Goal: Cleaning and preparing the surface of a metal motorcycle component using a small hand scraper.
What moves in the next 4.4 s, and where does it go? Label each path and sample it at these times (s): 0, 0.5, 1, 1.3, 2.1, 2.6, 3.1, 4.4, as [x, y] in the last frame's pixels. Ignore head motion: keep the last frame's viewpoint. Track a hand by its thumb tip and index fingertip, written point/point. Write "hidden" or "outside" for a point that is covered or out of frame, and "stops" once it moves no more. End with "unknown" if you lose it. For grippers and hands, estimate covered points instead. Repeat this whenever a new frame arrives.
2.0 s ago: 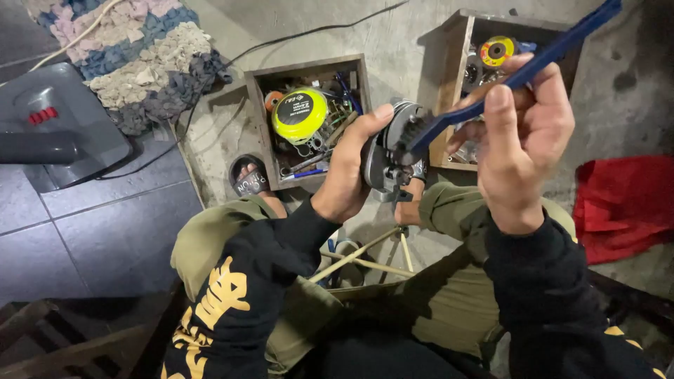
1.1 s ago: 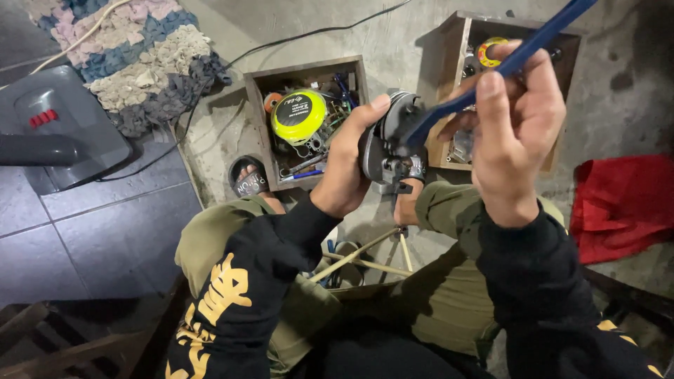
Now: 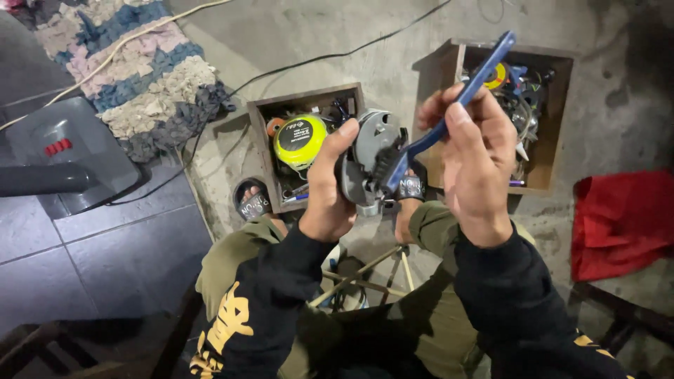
round gray metal motorcycle component: [372, 159] [384, 190] [400, 172] [391, 165] [369, 178] [374, 187] [369, 197] [379, 213]
blue-handled cleaning brush: [453, 114] [473, 137] [487, 136] [444, 122] [466, 124] [453, 152] [446, 164] [467, 159]
left hand: [350, 125]/[382, 122] [381, 161]/[387, 181] [390, 151]/[413, 158] [376, 142]/[390, 156] [346, 137]/[397, 151] [369, 173]/[383, 142] [363, 159]/[399, 168] [374, 195]/[404, 174]
right hand: [455, 108]/[444, 100] [476, 132]/[468, 118] [520, 114]/[517, 97] [481, 73]/[482, 85] [452, 127]/[450, 117] [437, 160]/[434, 147] [425, 180]/[428, 164] [447, 170]/[452, 157]

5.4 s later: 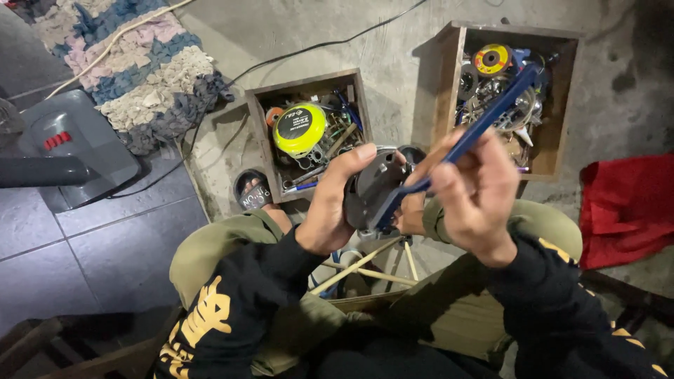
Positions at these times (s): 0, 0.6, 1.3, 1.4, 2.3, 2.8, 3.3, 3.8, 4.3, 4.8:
blue-handled cleaning brush: [459, 149] [454, 143] [445, 145] [465, 131] [455, 146] [470, 131] [468, 137] [450, 153] [481, 120] [452, 146]
right hand: [439, 167]/[437, 157] [438, 151]/[437, 146] [419, 166]/[428, 147] [443, 145]/[444, 140] [430, 165]/[433, 154] [453, 145]/[449, 136] [452, 147]/[452, 137] [422, 174]/[429, 160] [465, 128]/[469, 113] [429, 162]/[433, 154]

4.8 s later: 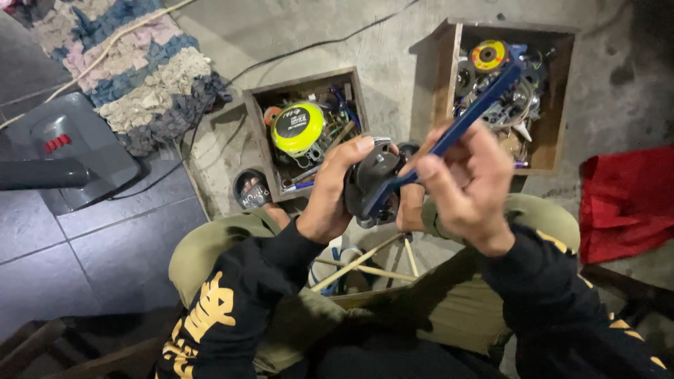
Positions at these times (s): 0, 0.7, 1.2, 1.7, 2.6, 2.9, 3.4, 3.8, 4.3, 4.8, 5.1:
round gray metal motorcycle component: [372, 181] [376, 179] [379, 177] [377, 170] [383, 163] [378, 160] stops
blue-handled cleaning brush: [447, 139] [472, 116] [468, 117] [485, 96] [466, 102] [455, 110] [469, 95] [456, 109] [464, 101] [470, 97] [468, 105]
left hand: [368, 140]/[397, 153] [365, 152]/[375, 137] [371, 163]/[397, 140] [369, 157]/[370, 122] [403, 181]/[398, 130] [397, 178]/[392, 128] [400, 180]/[396, 127] [396, 180]/[390, 124] [402, 182]/[396, 130] [398, 181]/[388, 117] [401, 187]/[396, 120]
right hand: [424, 155]/[428, 149] [450, 130]/[450, 118] [449, 133]/[445, 123] [475, 97]/[476, 87] [469, 99]/[463, 92] [456, 104]/[448, 99] [471, 87]/[463, 81] [453, 108]/[446, 104] [468, 96]/[459, 91] [476, 97]/[465, 86] [472, 104]/[460, 95]

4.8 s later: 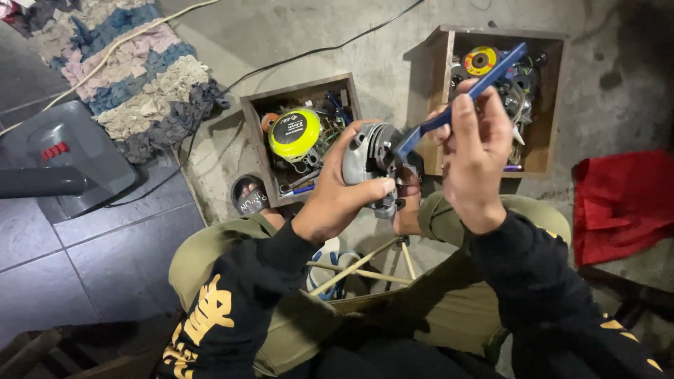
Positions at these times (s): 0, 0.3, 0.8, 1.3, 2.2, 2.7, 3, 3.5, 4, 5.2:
round gray metal motorcycle component: [373, 161] [373, 162] [372, 161] [374, 162] [374, 164] [376, 167] [378, 166] [380, 163] [386, 170] [385, 166]
blue-handled cleaning brush: [461, 102] [459, 109] [455, 103] [454, 104] [459, 105] [455, 105] [458, 106] [477, 92] [483, 91] [464, 96]
left hand: [393, 183]/[383, 122] [396, 189]/[390, 125] [397, 184]/[385, 119] [397, 188]/[386, 128] [394, 181]/[386, 125] [400, 189]/[397, 140] [402, 188]/[397, 142] [403, 187]/[391, 136] [406, 198]/[393, 143] [397, 196]/[389, 137]
right hand: [467, 101]/[456, 91] [463, 109]/[452, 100] [462, 102]/[452, 96] [463, 103]/[450, 96] [461, 105]/[454, 99] [458, 107]/[449, 97] [459, 106]/[452, 97] [483, 89]/[474, 81] [475, 94]/[473, 80] [453, 106]/[449, 101]

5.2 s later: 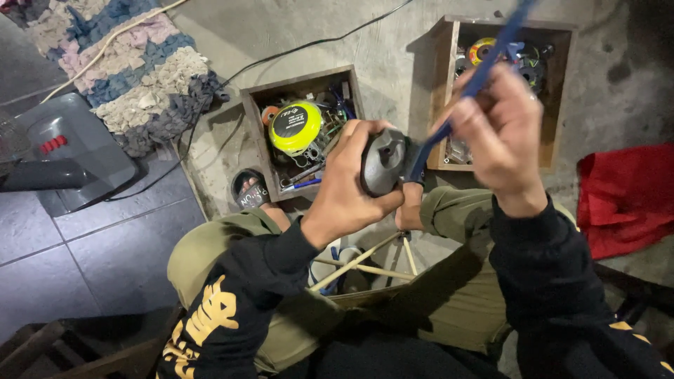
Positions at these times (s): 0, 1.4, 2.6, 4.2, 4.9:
round gray metal motorcycle component: [388, 161] [376, 155] [357, 143] [336, 124] [338, 125]
blue-handled cleaning brush: [470, 88] [474, 81] [412, 104] hidden hidden
left hand: [399, 192]/[391, 131] [399, 169]/[391, 123] [340, 103]/[358, 110] [317, 88]/[352, 96] [316, 91]/[351, 95]
right hand: [459, 99]/[454, 93] [487, 72]/[476, 68] [416, 96]/[412, 97] unknown

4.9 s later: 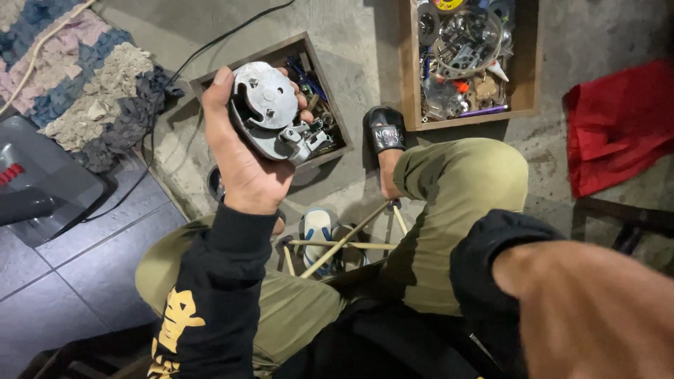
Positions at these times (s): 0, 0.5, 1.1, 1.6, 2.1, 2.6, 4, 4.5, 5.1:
round gray metal motorcycle component: [268, 111] [265, 113] [285, 119] [288, 122] [289, 121] [291, 123] [304, 127] [304, 131] [297, 127]
blue-handled cleaning brush: hidden [393, 88] [355, 55] [353, 81] [358, 67] [370, 58] [363, 69] [361, 66] [359, 64]
left hand: [228, 76]/[277, 73] [224, 76]/[279, 73] [245, 83]/[269, 75] [247, 82]/[298, 78] [252, 82]/[302, 83] [260, 82]/[305, 78] [279, 75]/[310, 98] [277, 82]/[295, 98] [261, 93]/[298, 102]
right hand: [644, 356]/[657, 347] [444, 64]/[405, 35] [350, 54]/[349, 58] [357, 72]/[349, 69] [360, 66]/[355, 63] [367, 60]/[361, 56] [360, 64]/[352, 60] [358, 67]/[354, 66] [355, 65]/[351, 60]

